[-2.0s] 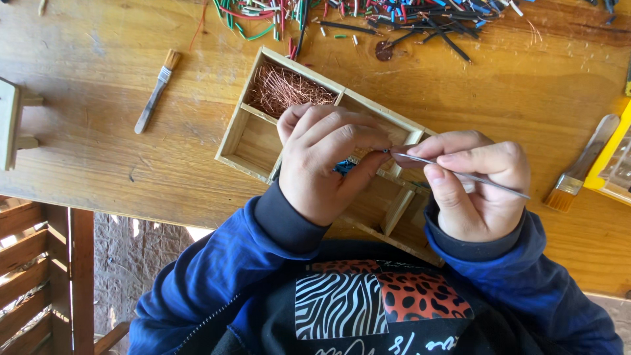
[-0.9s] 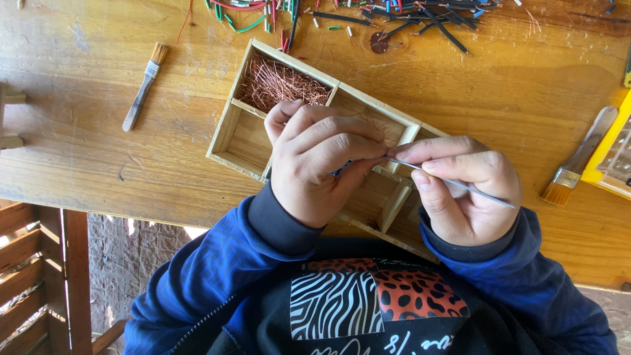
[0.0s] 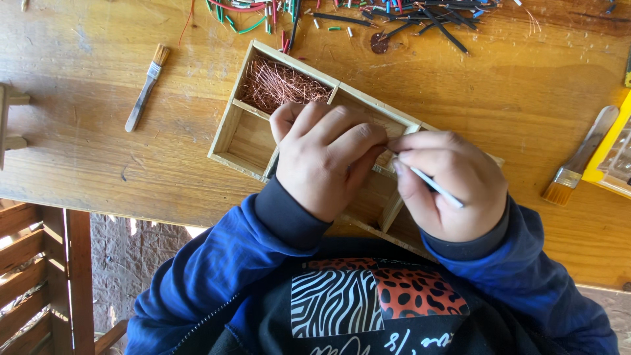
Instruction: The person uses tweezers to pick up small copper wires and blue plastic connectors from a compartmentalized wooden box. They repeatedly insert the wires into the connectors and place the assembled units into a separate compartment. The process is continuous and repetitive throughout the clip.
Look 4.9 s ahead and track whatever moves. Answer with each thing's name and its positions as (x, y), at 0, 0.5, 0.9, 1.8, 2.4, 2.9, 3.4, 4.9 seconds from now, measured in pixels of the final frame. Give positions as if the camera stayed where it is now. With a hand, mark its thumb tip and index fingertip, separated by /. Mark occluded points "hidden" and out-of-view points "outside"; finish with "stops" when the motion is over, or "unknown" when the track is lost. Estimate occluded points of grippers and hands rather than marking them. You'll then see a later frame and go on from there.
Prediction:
metal tweezers: (427, 179) (443, 188) (438, 192) (437, 167) (433, 167) (436, 165) (432, 160) (414, 156)
small blue plastic connector: (378, 148) (374, 144) (383, 149) (373, 132) (375, 134) (383, 137) (371, 131) (355, 127)
left hand: (384, 135)/(382, 140) (370, 145)/(373, 137) (378, 151)/(380, 145) (364, 133)/(368, 130) (370, 135)/(375, 128) (377, 138)/(384, 132) (365, 129)/(373, 126) (345, 124)/(362, 127)
right hand: (401, 161)/(403, 157) (413, 170)/(428, 165) (409, 172)/(424, 170) (413, 151)/(422, 152) (403, 151)/(417, 148) (410, 149)/(422, 149) (402, 142)/(410, 142) (390, 135)/(397, 139)

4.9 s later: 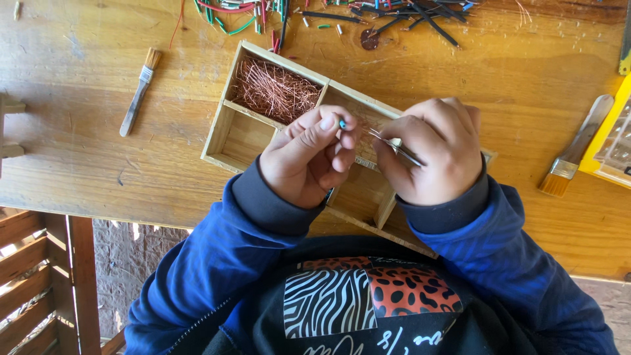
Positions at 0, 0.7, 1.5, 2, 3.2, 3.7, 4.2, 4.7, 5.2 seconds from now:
metal tweezers: (404, 152) (439, 171) (449, 202) (479, 147) (470, 183) (461, 189) (441, 160) (443, 151) (467, 140)
small blue plastic connector: (342, 124) (356, 144) (375, 170) hidden hidden hidden hidden hidden hidden
small blue plastic connector: hidden hidden hidden hidden hidden hidden (381, 162) (367, 157) (348, 141)
left hand: (333, 122)/(350, 125) (354, 157)/(354, 151) (373, 170)/(374, 162) (322, 161)/(323, 156) (394, 198)/(380, 163) (387, 187)/(380, 162) (367, 170)/(363, 143) (372, 161)/(371, 155) (351, 147)/(353, 139)
right hand: (380, 132)/(386, 136) (427, 180)/(424, 165) (424, 194)/(437, 186) (452, 138)/(464, 135) (464, 182)/(452, 175) (458, 178)/(450, 181) (461, 163)/(456, 158) (445, 155)/(447, 147) (452, 141)/(451, 132)

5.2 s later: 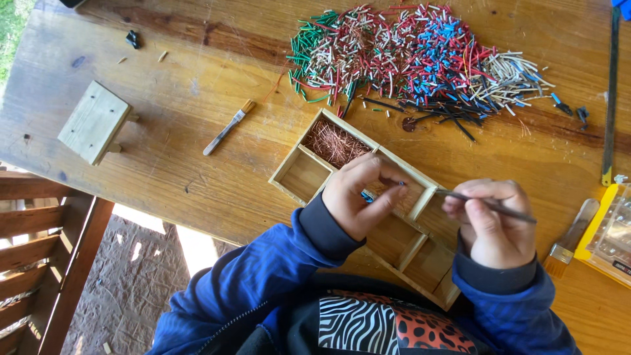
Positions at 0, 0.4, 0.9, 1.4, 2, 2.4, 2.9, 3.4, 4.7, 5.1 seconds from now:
metal tweezers: (485, 204) (470, 197) (472, 205) (461, 215) (463, 214) (464, 224) (464, 225) (459, 223) (454, 230) (454, 226)
small blue plastic connector: (401, 183) (404, 191) (407, 194) (410, 191) (412, 195) (413, 199) (413, 198) stops
left hand: (404, 187)/(404, 183) (409, 194)/(400, 190) (413, 198)/(407, 189) (418, 195)/(415, 188) (414, 199)/(406, 191) (417, 202)/(410, 194) (416, 198)/(410, 193) (416, 199)/(409, 193) (413, 204)/(405, 197) (412, 202)/(405, 195)
right hand: (474, 203)/(474, 197) (446, 194)/(451, 188) (448, 195)/(455, 196) (434, 203)/(444, 207) (438, 205)/(445, 208) (432, 211)/(443, 213) (435, 213)/(445, 215) (431, 209)/(440, 212) (426, 214)/(433, 214) (427, 212)/(433, 214)

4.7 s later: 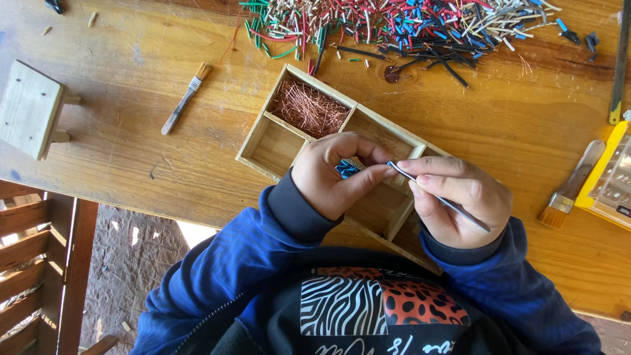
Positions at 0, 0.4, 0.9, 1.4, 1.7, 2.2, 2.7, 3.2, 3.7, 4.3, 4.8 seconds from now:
metal tweezers: (441, 198) (441, 193) (451, 186) (448, 187) (452, 187) (457, 187) (451, 188) (428, 189) (449, 189) (439, 203) (436, 186)
small blue plastic connector: (389, 164) (388, 165) (392, 162) (394, 164) (396, 165) (396, 168) (393, 167) (390, 159) (386, 150) (394, 161) (376, 159)
left hand: (393, 171)/(384, 163) (392, 169)/(384, 162) (393, 160)/(392, 157) (393, 159)/(393, 158) (391, 161)/(395, 159) (395, 165)/(397, 162) (391, 162)/(394, 162) (390, 154)/(389, 155) (380, 152)/(383, 146) (388, 165)/(391, 156) (370, 159)/(373, 153)
right hand: (408, 182)/(417, 182) (410, 179)/(416, 180) (426, 177)/(438, 177) (421, 177)/(433, 177) (420, 174)/(432, 174) (427, 174)/(440, 177) (421, 177)/(433, 178) (404, 170)/(401, 171) (416, 171)/(430, 170) (411, 180)/(420, 181) (413, 160)/(415, 166)

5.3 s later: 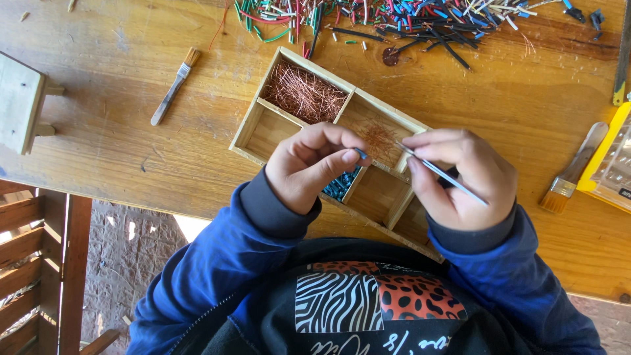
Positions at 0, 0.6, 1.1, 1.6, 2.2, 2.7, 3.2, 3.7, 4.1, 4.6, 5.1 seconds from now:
metal tweezers: (442, 174) (449, 165) (532, 180) (502, 199) (489, 198) (457, 161) (420, 161) (470, 150) (441, 151) (429, 162) (453, 175)
small blue plastic connector: hidden hidden (458, 195) (458, 195) (458, 195) (400, 163) (402, 156) (405, 149) (408, 142) (398, 151) (406, 157)
left hand: (354, 158)/(360, 147) (350, 164)/(346, 160) (352, 153)/(355, 151) (418, 242)/(411, 168) (413, 244)/(409, 169) (397, 171)/(397, 149) (367, 129)/(376, 138) (400, 146)/(395, 145) (403, 151)/(399, 142) (403, 153)/(391, 144) (407, 162)/(412, 146)
right hand: (411, 153)/(419, 153) (425, 151)/(429, 152) (522, 171)/(512, 163) (488, 197)/(482, 194) (490, 199)/(480, 194) (475, 162)/(470, 161) (433, 169)/(422, 158) (473, 152)/(496, 158) (451, 161)/(433, 141) (426, 178)/(413, 160) (455, 186)/(447, 180)

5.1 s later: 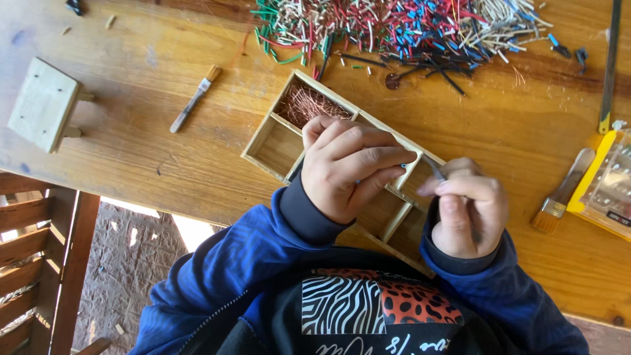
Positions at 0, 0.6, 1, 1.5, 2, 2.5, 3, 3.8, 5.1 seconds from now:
metal tweezers: (446, 185) (466, 201) (466, 189) (463, 190) (459, 182) (466, 180) (464, 194) (452, 191) (454, 186)
left hand: (404, 170)/(409, 157) (405, 168)/(417, 157) (406, 175)/(402, 175) (401, 176)/(403, 181) (404, 167)/(404, 167) (407, 161)/(408, 153) (413, 162)/(410, 153) (402, 156)/(402, 150) (404, 152)/(402, 150)
right hand: (448, 196)/(441, 190) (458, 197)/(477, 195) (453, 181)/(475, 184) (448, 185)/(472, 184) (446, 177)/(461, 177) (456, 176)/(474, 178) (450, 185)/(471, 187) (436, 181)/(450, 183) (437, 176)/(452, 175)

